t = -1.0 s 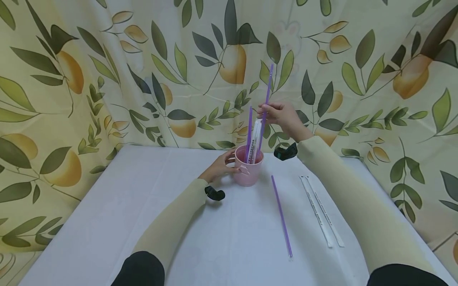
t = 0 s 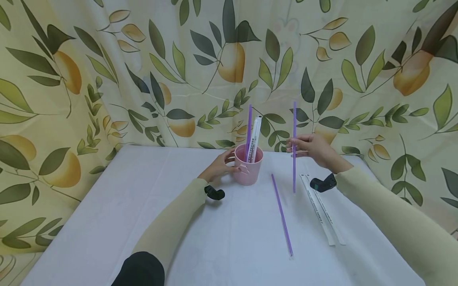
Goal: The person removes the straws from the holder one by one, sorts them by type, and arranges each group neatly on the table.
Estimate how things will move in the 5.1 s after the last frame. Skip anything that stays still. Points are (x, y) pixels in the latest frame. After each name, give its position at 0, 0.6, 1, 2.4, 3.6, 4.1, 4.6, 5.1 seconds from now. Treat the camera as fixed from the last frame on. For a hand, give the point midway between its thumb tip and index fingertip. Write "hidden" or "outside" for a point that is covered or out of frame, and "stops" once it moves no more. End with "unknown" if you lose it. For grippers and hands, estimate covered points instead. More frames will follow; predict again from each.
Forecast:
purple straw: (295, 147) (293, 188) (293, 198) (285, 207) stops
right hand: (296, 141) (293, 177) (290, 186) (290, 194) (296, 149) (279, 137) (266, 141) (264, 142)

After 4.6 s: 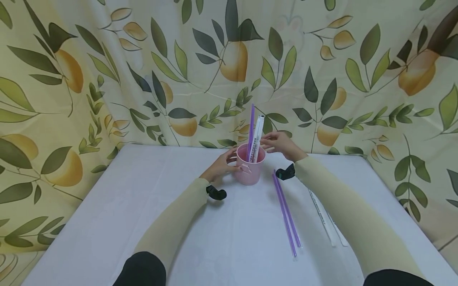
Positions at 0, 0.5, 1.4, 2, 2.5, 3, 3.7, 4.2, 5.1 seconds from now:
white paper-wrapped straw: (259, 141) (259, 141) (260, 140) (261, 137) (264, 134) (270, 126) (285, 114) (297, 131) (329, 172)
right hand: (269, 141) (266, 142) (266, 141) (268, 137) (270, 130) (277, 120) (290, 109) (301, 122) (330, 159)

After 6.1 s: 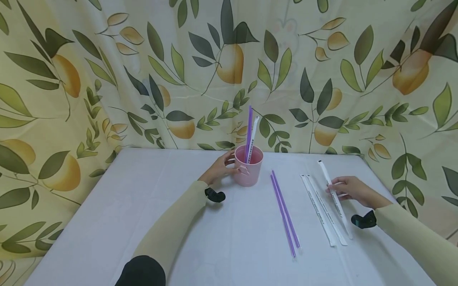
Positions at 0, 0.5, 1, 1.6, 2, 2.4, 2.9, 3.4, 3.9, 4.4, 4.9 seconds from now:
right hand: (335, 188) (335, 192) (333, 194) (333, 195) (335, 191) (335, 182) (329, 160) (309, 145) (283, 137) (266, 134) (259, 135)

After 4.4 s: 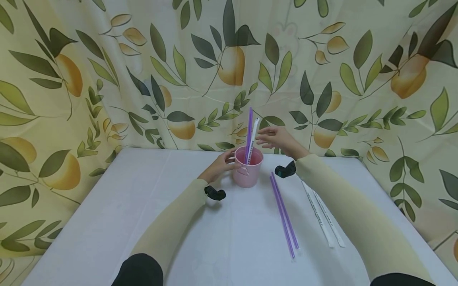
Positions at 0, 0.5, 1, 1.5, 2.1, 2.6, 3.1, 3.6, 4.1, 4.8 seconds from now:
purple straw: (249, 135) (249, 135) (249, 135) (248, 135) (246, 134) (244, 133) (236, 133) (236, 134) (241, 132) (247, 130)
right hand: (266, 135) (259, 136) (257, 136) (258, 136) (255, 137) (252, 137) (247, 141) (245, 142) (247, 141) (253, 137)

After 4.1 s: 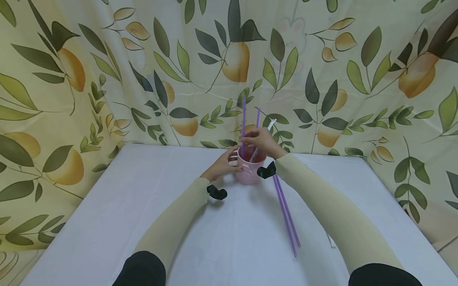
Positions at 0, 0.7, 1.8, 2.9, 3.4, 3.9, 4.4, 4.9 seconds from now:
purple straw: (244, 130) (250, 128) (271, 110) (299, 158) (298, 184) (297, 197) (297, 206) (296, 207)
right hand: (250, 139) (257, 135) (277, 111) (306, 151) (303, 174) (301, 188) (300, 196) (299, 197)

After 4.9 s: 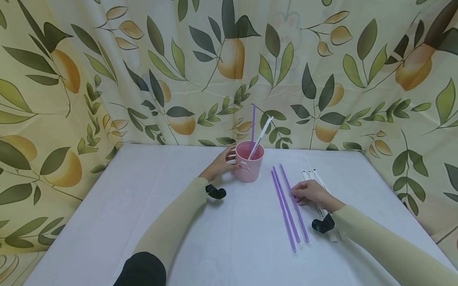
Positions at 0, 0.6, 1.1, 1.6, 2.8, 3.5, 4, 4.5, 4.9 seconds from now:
right hand: (298, 194) (297, 194) (299, 186) (300, 168) (284, 128) (272, 131) (267, 137) (266, 136) (267, 130)

